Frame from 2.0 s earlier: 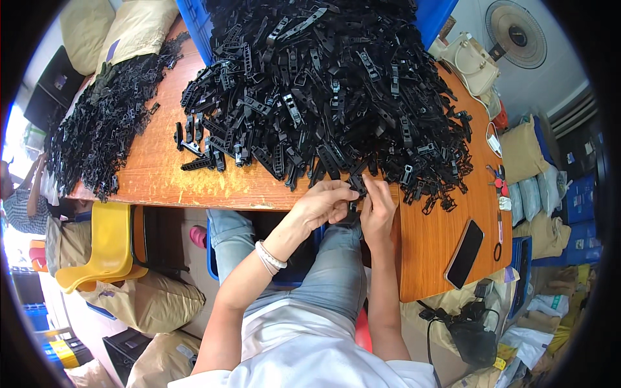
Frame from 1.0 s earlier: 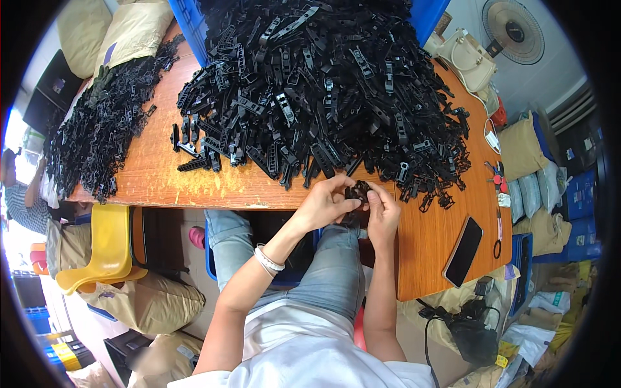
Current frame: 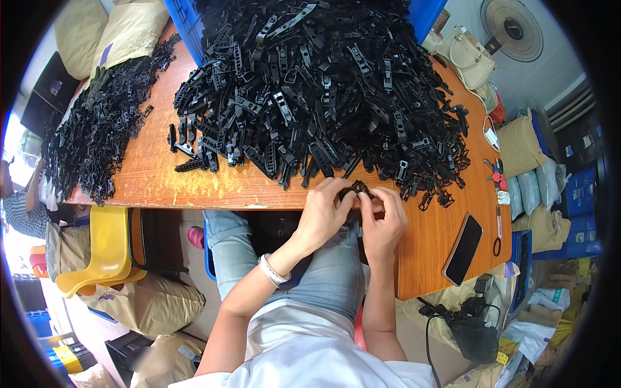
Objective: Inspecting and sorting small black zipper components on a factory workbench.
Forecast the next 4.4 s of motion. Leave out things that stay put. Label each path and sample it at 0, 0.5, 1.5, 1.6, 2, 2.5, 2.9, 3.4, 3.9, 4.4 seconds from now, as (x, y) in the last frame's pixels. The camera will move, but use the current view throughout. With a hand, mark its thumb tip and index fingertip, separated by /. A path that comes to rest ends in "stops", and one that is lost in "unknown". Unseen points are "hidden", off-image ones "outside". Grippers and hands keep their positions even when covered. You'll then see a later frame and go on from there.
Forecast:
black plastic clip body: (343, 194) (343, 200) (342, 211) (337, 209) (333, 200) (329, 189) (328, 205) (339, 220) (339, 223) (353, 226)
small black spring clip: (357, 187) (364, 194) (359, 193) (350, 194) (352, 197) (353, 189) (345, 195) stops
left hand: (352, 194)/(350, 185) (347, 201)/(357, 185) (349, 187)/(353, 199) (346, 189)/(350, 196) (341, 193)/(340, 190) (342, 180)/(334, 175) (334, 210)/(336, 196) (331, 230)/(335, 193) (332, 235)/(337, 193) (236, 179)/(236, 176)
right hand: (366, 194)/(372, 189) (364, 199)/(367, 181) (371, 202)/(371, 192) (366, 205)/(367, 191) (357, 210)/(359, 198) (368, 200)/(365, 195) (366, 198)/(372, 196) (342, 229)/(339, 220) (341, 234)/(339, 224) (355, 235)/(354, 227)

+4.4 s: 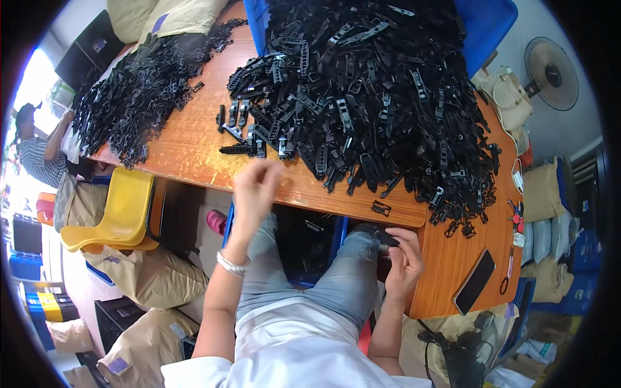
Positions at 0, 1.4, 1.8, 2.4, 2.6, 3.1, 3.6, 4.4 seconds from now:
black plastic clip body: (386, 239) (359, 249) (357, 242) (352, 224) (346, 222) (350, 226) (343, 231) (339, 240)
black slotted plastic strip: hidden (344, 120) (305, 112) (346, 216) (337, 217) hidden hidden hidden
black toothed plastic strip: (235, 149) (235, 149) (235, 149) (235, 149) (235, 149) (235, 149) (271, 188) (334, 226)
left hand: (282, 173)/(282, 170) (328, 106)/(337, 100) (300, 106)/(304, 96) (334, 203)/(347, 206) (345, 219)/(349, 217) (279, 175)/(279, 167) (267, 191)/(265, 178) (328, 250)/(334, 220)
right hand: (387, 247)/(387, 240) (368, 249)/(367, 250) (364, 245)/(361, 246) (361, 229)/(361, 229) (353, 233)/(359, 230) (359, 232)/(359, 222) (357, 234)/(354, 224) (348, 239)/(352, 223)

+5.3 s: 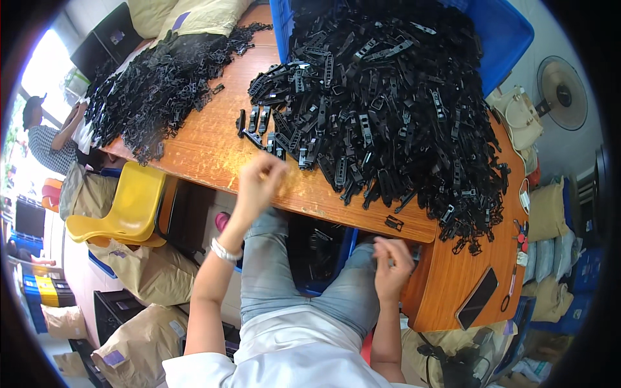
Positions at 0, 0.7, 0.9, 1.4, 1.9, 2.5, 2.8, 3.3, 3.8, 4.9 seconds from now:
small black spring clip: (394, 223) (396, 224) (397, 224) (370, 222) hidden hidden hidden hidden hidden hidden
black plastic clip body: (264, 119) (268, 122) (271, 127) (363, 237) (370, 239) (407, 239) (399, 238) (381, 231) (375, 232) (377, 234)
black slotted plastic strip: (366, 130) (366, 130) (366, 130) (366, 130) (366, 130) (366, 130) (363, 123) (363, 210) (371, 227) hidden
left hand: (286, 169)/(284, 168) (265, 111)/(260, 110) (263, 136)/(263, 127) (353, 241)/(351, 227) (356, 246)/(360, 222) (368, 148)/(361, 146) (365, 124)/(349, 126) (361, 213)/(363, 200) (360, 213)/(365, 212) (357, 199)/(349, 192)
right hand: (377, 246)/(377, 239) (398, 233)/(400, 229) (398, 234)/(400, 229) (369, 236)/(371, 228) (366, 249)/(366, 238) (404, 251)/(404, 243) (394, 251)/(396, 243) (387, 236)/(381, 232) (384, 235)/(381, 233) (381, 244)/(379, 234)

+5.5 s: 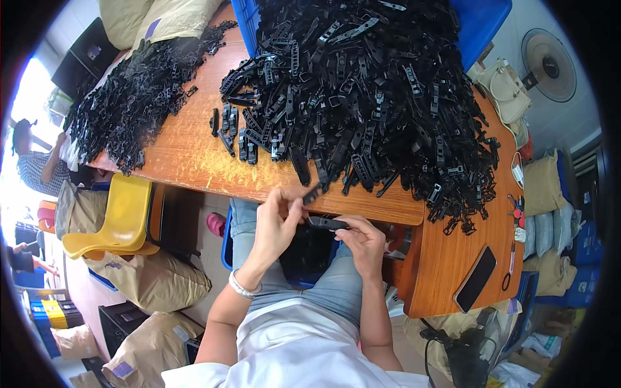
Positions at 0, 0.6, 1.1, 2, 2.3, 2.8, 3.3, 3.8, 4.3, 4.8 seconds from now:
black plastic clip body: (328, 224) (329, 239) (328, 241) hidden hidden hidden hidden hidden hidden hidden
black toothed plastic strip: (313, 194) (328, 226) (325, 236) hidden hidden hidden hidden hidden hidden hidden
black plastic clip body: hidden hidden hidden hidden hidden hidden hidden hidden (236, 125) (343, 223)
left hand: (299, 200)/(295, 197) (324, 246)/(323, 220) (325, 253)/(325, 233) (248, 84)/(248, 82) (260, 83)/(246, 85) (243, 115)/(238, 114) (236, 117)/(233, 118) (243, 118)/(238, 110) (242, 111)/(235, 121) (339, 220)/(348, 205)
right hand: (341, 228)/(340, 217) (341, 235)/(349, 212) (336, 245)/(337, 227) (336, 249)/(329, 242) (336, 253)/(333, 247) (330, 254)/(327, 248) (341, 257)/(335, 251) (342, 258)/(337, 254) (410, 224)/(408, 220) (424, 227)/(427, 224)

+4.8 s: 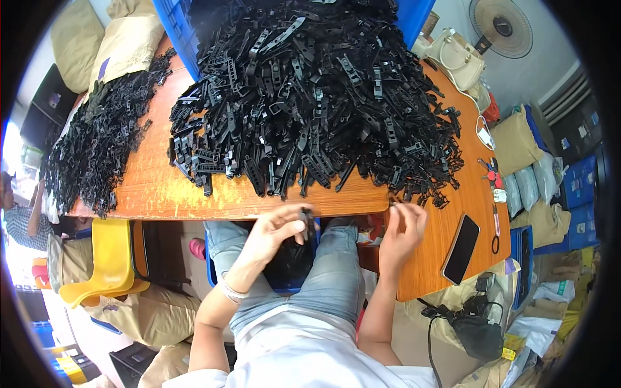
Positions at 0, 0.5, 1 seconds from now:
black plastic clip body: (308, 225) (318, 239) (354, 226)
small black spring clip: (394, 202) (325, 226) hidden
left hand: (302, 222)/(309, 206) (313, 228)/(329, 226) (320, 142)/(315, 141)
right hand: (393, 211)/(395, 208) (334, 243)/(326, 235) (362, 235)/(362, 228)

